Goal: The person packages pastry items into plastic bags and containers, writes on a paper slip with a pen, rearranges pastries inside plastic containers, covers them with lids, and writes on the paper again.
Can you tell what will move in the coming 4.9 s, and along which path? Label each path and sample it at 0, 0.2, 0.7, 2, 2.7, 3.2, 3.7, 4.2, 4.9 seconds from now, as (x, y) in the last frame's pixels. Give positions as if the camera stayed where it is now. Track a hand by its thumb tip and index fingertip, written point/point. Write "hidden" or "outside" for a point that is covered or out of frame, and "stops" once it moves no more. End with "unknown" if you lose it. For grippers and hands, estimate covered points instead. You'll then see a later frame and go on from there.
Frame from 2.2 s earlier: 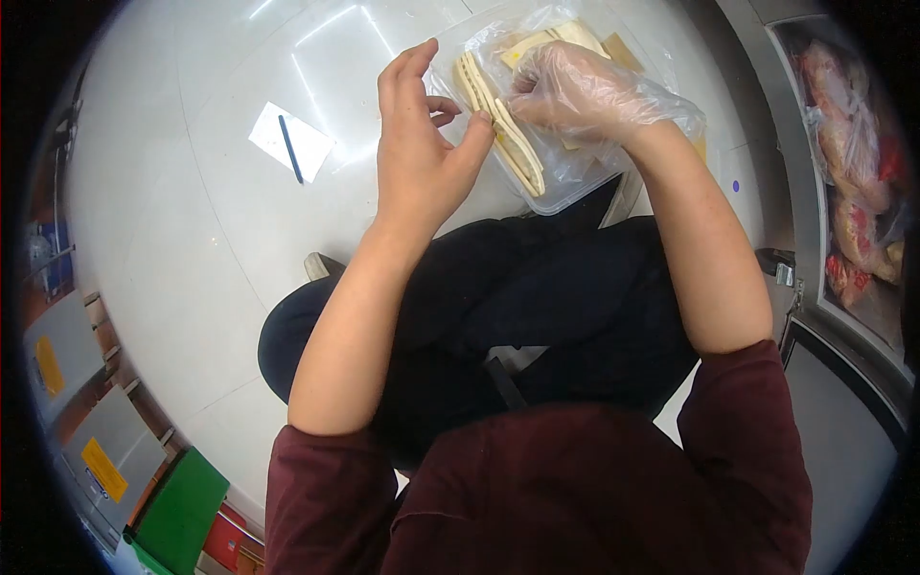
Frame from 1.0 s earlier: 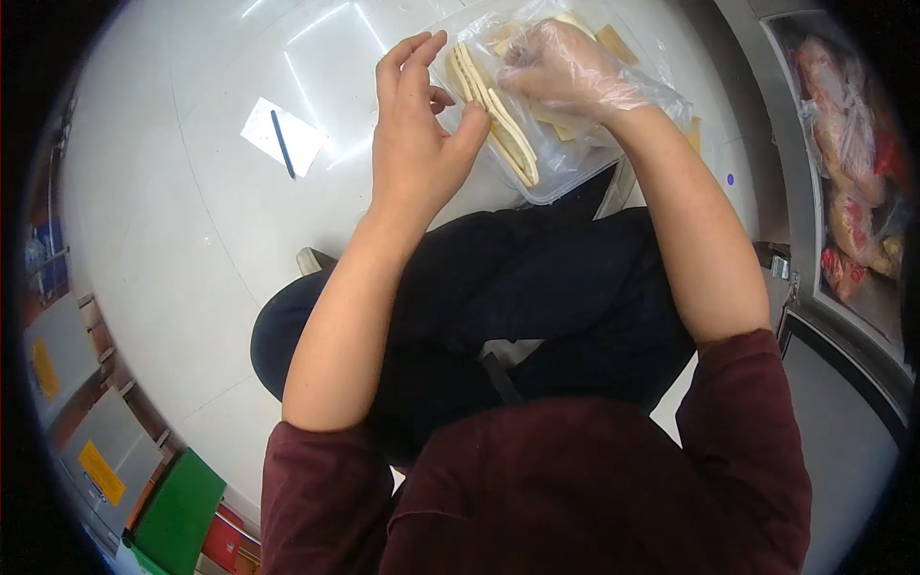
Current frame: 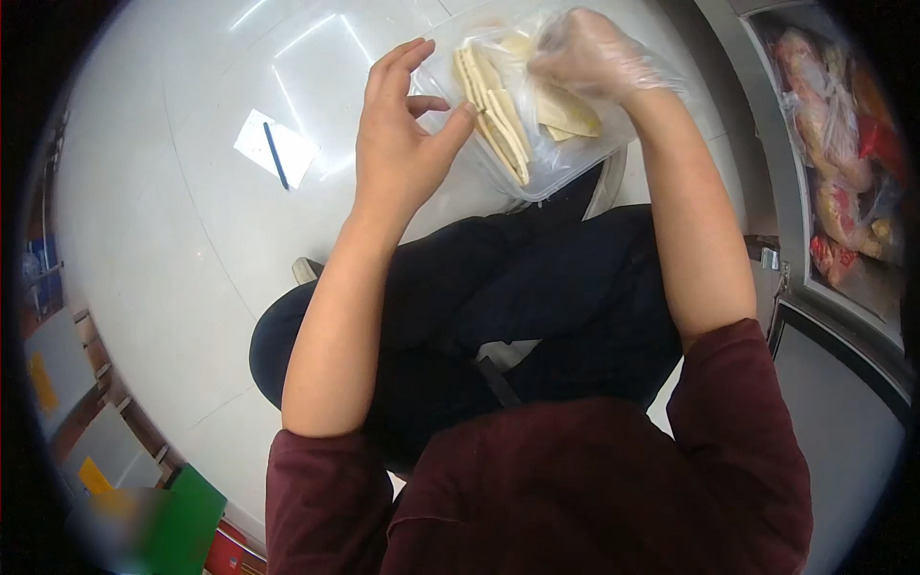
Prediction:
left hand: (474, 106)/(438, 45) (473, 108)/(443, 53) (470, 108)/(456, 54) (604, 147)/(555, 121) unknown
right hand: (545, 61)/(559, 55) (605, 26)/(618, 15) (653, 119)/(684, 109) (636, 1)/outside unknown

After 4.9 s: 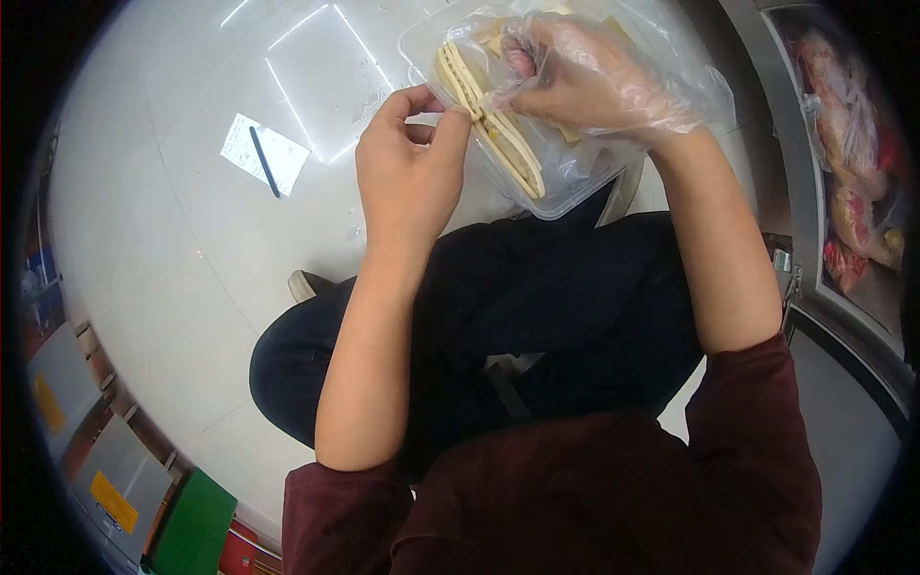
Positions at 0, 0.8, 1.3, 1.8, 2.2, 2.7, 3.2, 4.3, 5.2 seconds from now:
clear plastic lid with yellow tape: (691, 151) (691, 151) (691, 151) (691, 151) (691, 151) (650, 159) (744, 181) (526, 67) (532, 80)
clear plastic bag of pastries: (549, 93) (557, 89) (571, 74) (560, 99) (561, 81) (562, 72) (565, 75) (551, 68) (551, 68)
left hand: (461, 109)/(441, 101) (463, 106)/(435, 99) (483, 70)/(414, 17) (649, 74)/(636, 38) (565, 115)/(569, 105) (550, 132)/(559, 99) (576, 128)/(569, 95) (405, 35)/(397, 38) (563, 128)/(434, 94)
right hand: (517, 91)/(539, 72) (533, 46)/(574, 31) (648, 75)/(644, 4) (751, 135)/(719, 88) (694, 191)/(738, 189) (680, 218)/(701, 196) (770, 213)/(770, 192) (622, 39)/(609, 29) (604, 49)/(601, 50)

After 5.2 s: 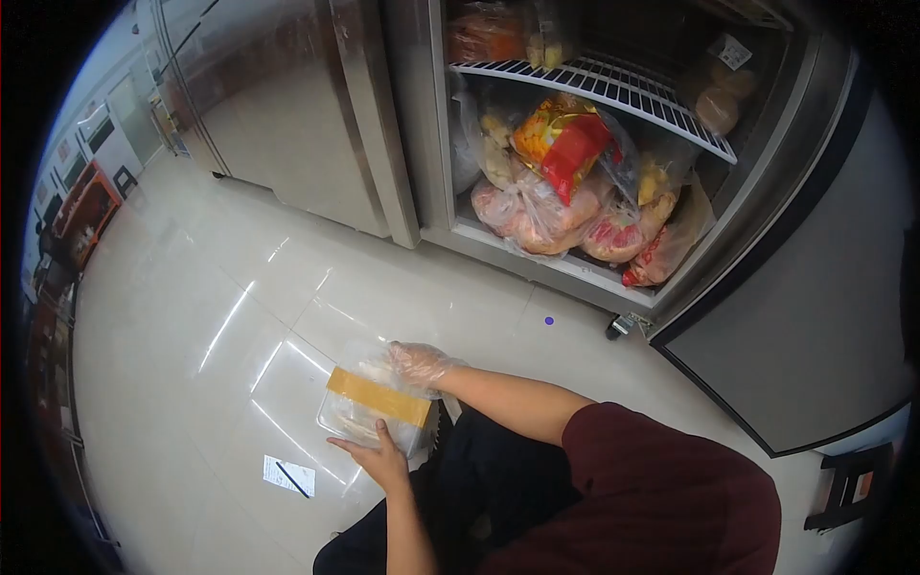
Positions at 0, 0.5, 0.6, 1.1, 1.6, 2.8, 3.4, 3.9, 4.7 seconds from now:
clear plastic lid with yellow tape: (378, 397) (367, 399) (359, 403) (356, 417) (377, 428) (377, 384) (365, 387) stops
dark pen: (292, 479) (292, 479) (292, 479) (292, 479) (292, 479) (292, 479) (292, 479) (292, 479) (280, 462)
left hand: (376, 421)/(335, 431) (349, 429)/(341, 429) (337, 436)/(328, 430) (350, 443)/(322, 435) (312, 441)/(342, 435) (354, 400)/(327, 415) outside outside (269, 488)/(264, 487)
right hand: (395, 358)/(398, 356) (385, 360)/(395, 358) (370, 369)/(373, 358) (362, 349)/(365, 348) (375, 350)/(375, 368) (392, 353)/(405, 358) (575, 338)/(576, 359) (372, 513)/(379, 499) (285, 470)/(289, 470)

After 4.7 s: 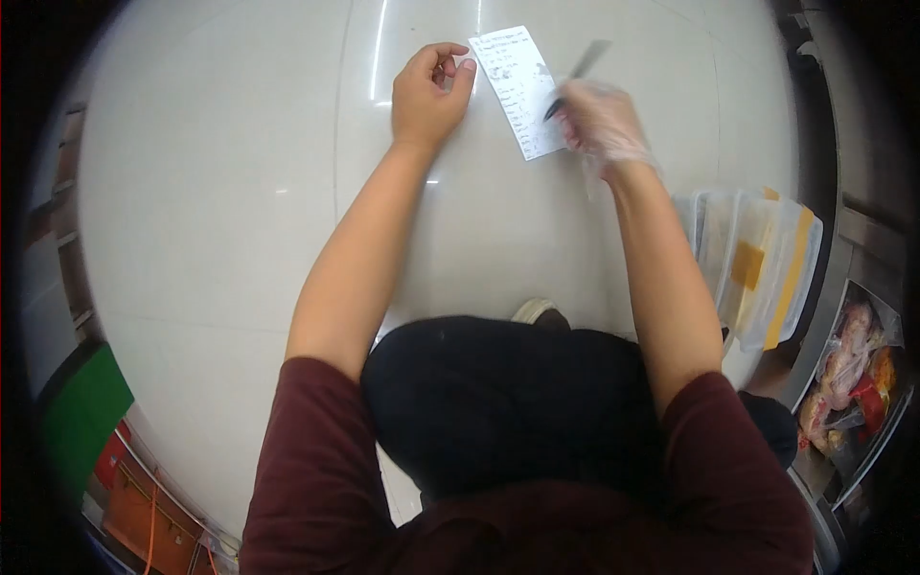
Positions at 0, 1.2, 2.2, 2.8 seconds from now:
dark pen: (574, 81) (588, 151) (600, 150) (683, 439)
left hand: (474, 65)/(461, 54) (510, 118)/(485, 84) (510, 120)/(485, 84) (433, 216)/(412, 206)
right hand: (565, 96)/(567, 103) (545, 136)/(561, 144) (560, 133)/(578, 140) (730, 470)/(772, 462)

